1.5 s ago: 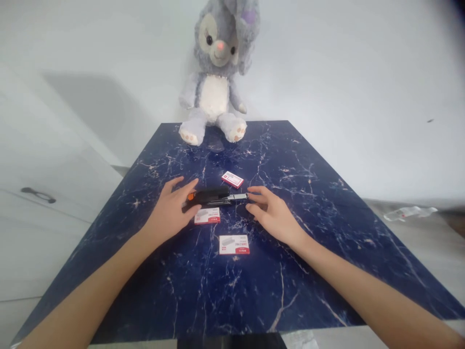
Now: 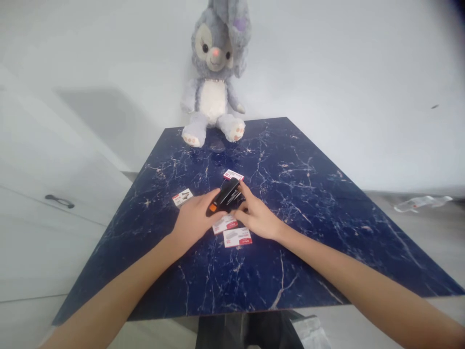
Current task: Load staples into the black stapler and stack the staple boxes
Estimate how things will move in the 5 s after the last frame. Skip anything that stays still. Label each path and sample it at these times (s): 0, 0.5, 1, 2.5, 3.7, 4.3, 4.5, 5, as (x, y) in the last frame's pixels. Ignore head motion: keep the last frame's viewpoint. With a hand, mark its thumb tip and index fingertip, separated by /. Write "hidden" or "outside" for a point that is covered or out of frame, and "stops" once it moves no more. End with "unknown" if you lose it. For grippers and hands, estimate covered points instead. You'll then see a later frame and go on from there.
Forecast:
black stapler with orange tip: (226, 196) (236, 194) (235, 201) (235, 208) stops
red and white staple box: (238, 238) (238, 238) (238, 238) (238, 238) (224, 227) stops
white staple box with red border: (233, 175) (233, 175) (233, 175) (233, 175) (235, 178) (220, 209) stops
small white printed box: (182, 198) (182, 198) (182, 198) hidden hidden (205, 209) (203, 206) (219, 191)
left hand: (220, 212)/(217, 191) (214, 230)/(224, 208) (219, 213)/(219, 197) (207, 210)/(208, 189) (221, 228)/(225, 194) (211, 229)/(214, 194) (205, 213)/(206, 188) (206, 198)/(214, 187)
right hand: (238, 212)/(237, 180) (234, 216)/(245, 172) (241, 227)/(238, 178) (244, 237)/(236, 185) (234, 186)/(235, 174) (220, 224)/(216, 208) (235, 198)/(231, 184) (242, 185)/(234, 188)

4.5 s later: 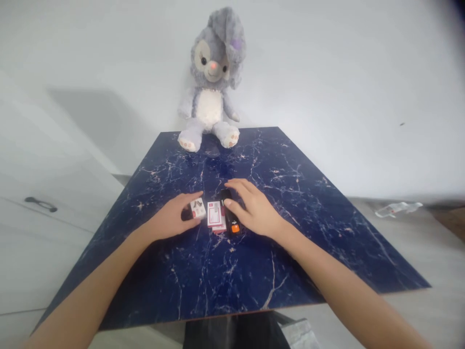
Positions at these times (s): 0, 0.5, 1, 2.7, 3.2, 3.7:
black stapler with orange tip: (230, 213) (232, 211) (230, 210) hidden (235, 211) (277, 190)
red and white staple box: (218, 227) (218, 227) (218, 227) (224, 230) (222, 227) (263, 199)
red and white staple box: (219, 231) (219, 231) (219, 231) (224, 234) (223, 231) (263, 204)
white staple box with red border: (214, 213) (214, 213) (214, 213) (222, 220) (222, 217) (263, 189)
small white printed box: (198, 208) (213, 195) (216, 186) (220, 204) (220, 201) (237, 173)
left hand: (200, 216)/(201, 191) (201, 201)/(209, 190) (214, 179)/(218, 178) (228, 240)/(202, 199) (229, 233)/(214, 195) (264, 198)/(250, 169)
right hand: (229, 200)/(225, 187) (236, 188)/(228, 191) (231, 192)/(236, 181) unknown

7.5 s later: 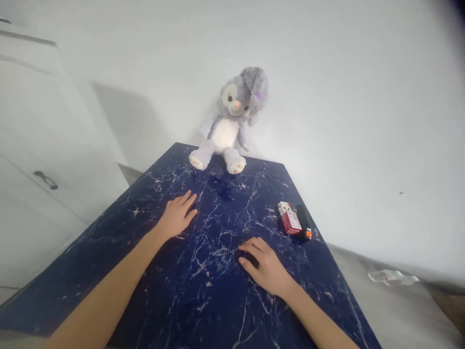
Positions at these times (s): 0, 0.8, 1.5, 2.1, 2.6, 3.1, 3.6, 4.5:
black stapler with orange tip: (304, 222) (304, 222) (290, 218) (192, 211) (186, 215) (181, 206) (175, 210) (173, 213)
red and white staple box: (289, 228) (289, 228) (289, 228) (181, 221) (174, 220) (167, 215) (162, 213) hidden
red and white staple box: (288, 232) (288, 232) (288, 232) hidden hidden (167, 218) hidden hidden
white staple box with red border: (293, 220) (293, 220) (293, 220) (180, 215) (174, 214) (168, 210) (164, 208) (160, 208)
small white printed box: (284, 208) (284, 208) (284, 208) (183, 204) (178, 202) (173, 198) stops
left hand: (195, 211)/(197, 196) (196, 210)/(197, 198) (191, 210)/(193, 200) (191, 230)/(186, 191) (179, 228)/(178, 188) (173, 218)/(172, 192) (165, 204)/(168, 196) (154, 201)/(155, 191)
right hand: (243, 258)/(238, 250) (271, 240)/(270, 239) (295, 221)/(287, 224) (196, 211)/(199, 213) (189, 220)/(197, 204) (183, 220)/(187, 200) (171, 228)/(178, 205) (189, 216)/(192, 198)

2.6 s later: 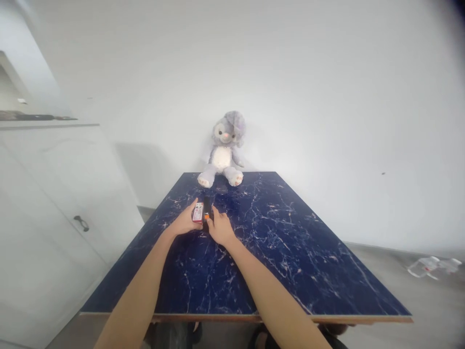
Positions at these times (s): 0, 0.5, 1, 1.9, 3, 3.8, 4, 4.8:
black stapler with orange tip: (207, 211) (202, 207) (198, 209) (197, 216) (198, 222) (206, 217) stops
red and white staple box: (198, 221) (192, 218) (188, 218) hidden hidden hidden hidden hidden
white staple box with red border: (198, 214) (193, 211) stops
silver strip of staples: hidden hidden hidden hidden hidden hidden (223, 218) (232, 207)
left hand: (202, 228)/(197, 199) (196, 221)/(193, 203) (189, 212)/(189, 208) (181, 211)/(179, 205) (181, 213)/(177, 208) (193, 223)/(192, 217) (193, 223)/(192, 217) (197, 224)/(196, 216)
right hand: (209, 219)/(212, 207) (204, 221)/(205, 206) (197, 227)/(199, 209) (208, 218)/(207, 205) (207, 226)/(207, 217) (217, 222)/(218, 220) (227, 220)/(226, 219) (232, 209)/(231, 205)

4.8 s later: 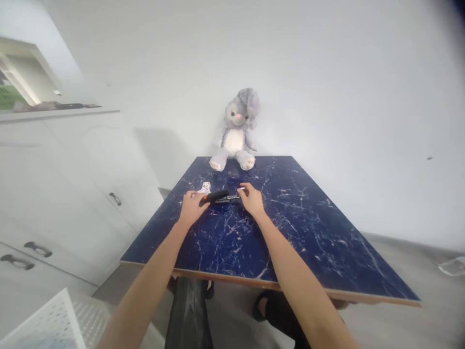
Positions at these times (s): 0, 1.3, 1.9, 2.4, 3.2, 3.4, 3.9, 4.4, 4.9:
black stapler with orange tip: (217, 197) (213, 183) stops
red and white staple box: hidden (191, 190) (191, 188) (191, 187) (216, 195) (215, 193) (217, 196) stops
white staple box with red border: (203, 192) (216, 196) (196, 193) (198, 196) hidden hidden hidden hidden hidden
left hand: (208, 203)/(208, 196) (209, 195)/(213, 191) (193, 191)/(192, 192) (190, 189)/(189, 185) (212, 197)/(213, 192) (210, 195)/(211, 190) (212, 197)/(213, 193) stops
right hand: (241, 191)/(240, 187) (223, 198)/(224, 193) (226, 202)/(224, 197) (225, 203)/(223, 198) (225, 193)/(223, 199) (232, 191)/(229, 196) (230, 193)/(228, 196) (229, 192)/(227, 192) (228, 194)/(230, 195)

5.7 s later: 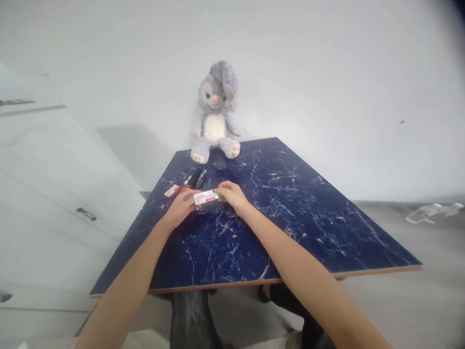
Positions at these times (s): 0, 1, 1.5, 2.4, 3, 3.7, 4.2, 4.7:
right hand: (215, 191)/(219, 189) (215, 190)/(216, 186) (217, 187)/(217, 185) (217, 187)/(218, 185) (214, 189)/(216, 187) (214, 191)/(212, 187) (213, 192)/(214, 180) (214, 195)/(212, 180)

